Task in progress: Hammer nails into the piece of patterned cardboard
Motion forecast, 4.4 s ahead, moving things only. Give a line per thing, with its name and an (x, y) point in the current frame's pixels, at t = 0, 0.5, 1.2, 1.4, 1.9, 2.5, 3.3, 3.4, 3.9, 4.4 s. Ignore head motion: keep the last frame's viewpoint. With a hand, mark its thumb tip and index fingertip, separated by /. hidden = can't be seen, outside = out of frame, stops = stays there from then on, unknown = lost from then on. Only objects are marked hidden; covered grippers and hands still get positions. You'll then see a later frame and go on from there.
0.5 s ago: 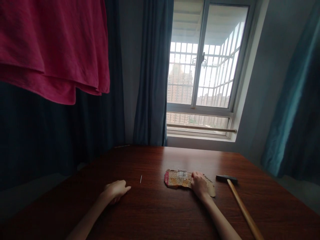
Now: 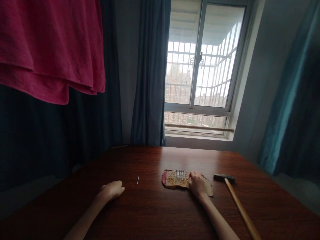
small metal nail: hidden hidden (154, 166) (177, 165) (185, 167) (191, 165) (183, 169) (183, 169) (184, 173) (185, 173)
left hand: (123, 188)/(120, 193) (119, 191)/(120, 191) (153, 168)/(153, 170) (175, 169)/(175, 171) (184, 171)/(184, 172) (174, 155)/(175, 156) (180, 161)/(181, 161) (181, 162)/(181, 162) (182, 167)/(183, 165) (185, 172)/(185, 170)
right hand: (193, 177)/(191, 178) (192, 177)/(191, 178) (192, 175)/(188, 175) (186, 175)/(181, 172) (186, 171)/(182, 167) (192, 167)/(190, 165) (187, 170)/(185, 168) (186, 170)/(184, 169) (186, 172)/(183, 172) (186, 174)/(184, 175)

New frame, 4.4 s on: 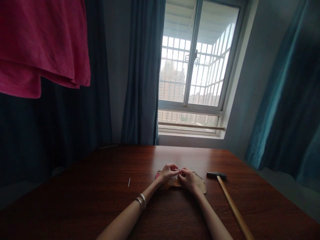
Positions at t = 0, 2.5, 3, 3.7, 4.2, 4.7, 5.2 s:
wooden-handled hammer: (229, 197) hidden hidden (194, 183) stops

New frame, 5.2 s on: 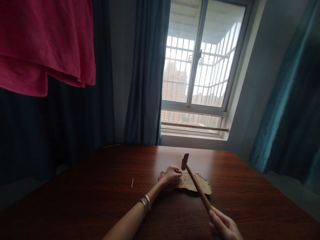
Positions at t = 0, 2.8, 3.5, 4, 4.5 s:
wooden-handled hammer: (199, 189) (236, 201) stops
left hand: (181, 174)/(181, 174) (182, 175)/(182, 172) (143, 173)/(139, 170) (144, 180)/(140, 174) (145, 182)/(140, 176)
right hand: (209, 210)/(203, 207) (236, 211)/(235, 203) (194, 175)/(191, 175) stops

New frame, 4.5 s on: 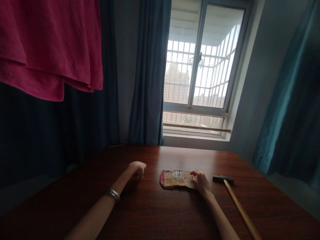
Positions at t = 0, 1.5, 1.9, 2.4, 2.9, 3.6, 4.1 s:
left hand: (147, 179)/(143, 174) (184, 169)/(184, 170) (176, 159)/(179, 161) (182, 168)/(183, 167) (182, 170)/(183, 169) (183, 172)/(183, 170) (184, 172)/(184, 171)
right hand: (194, 175)/(191, 175) (187, 168)/(185, 168) (187, 167)/(186, 168) (187, 169)/(185, 170) (187, 170)/(185, 170) (185, 172)/(184, 173) (185, 173)/(184, 174)

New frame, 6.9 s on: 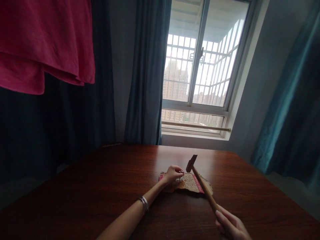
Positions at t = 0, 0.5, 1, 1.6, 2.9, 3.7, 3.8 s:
right hand: (216, 211)/(209, 205) (212, 210)/(206, 202) (211, 209)/(205, 201) stops

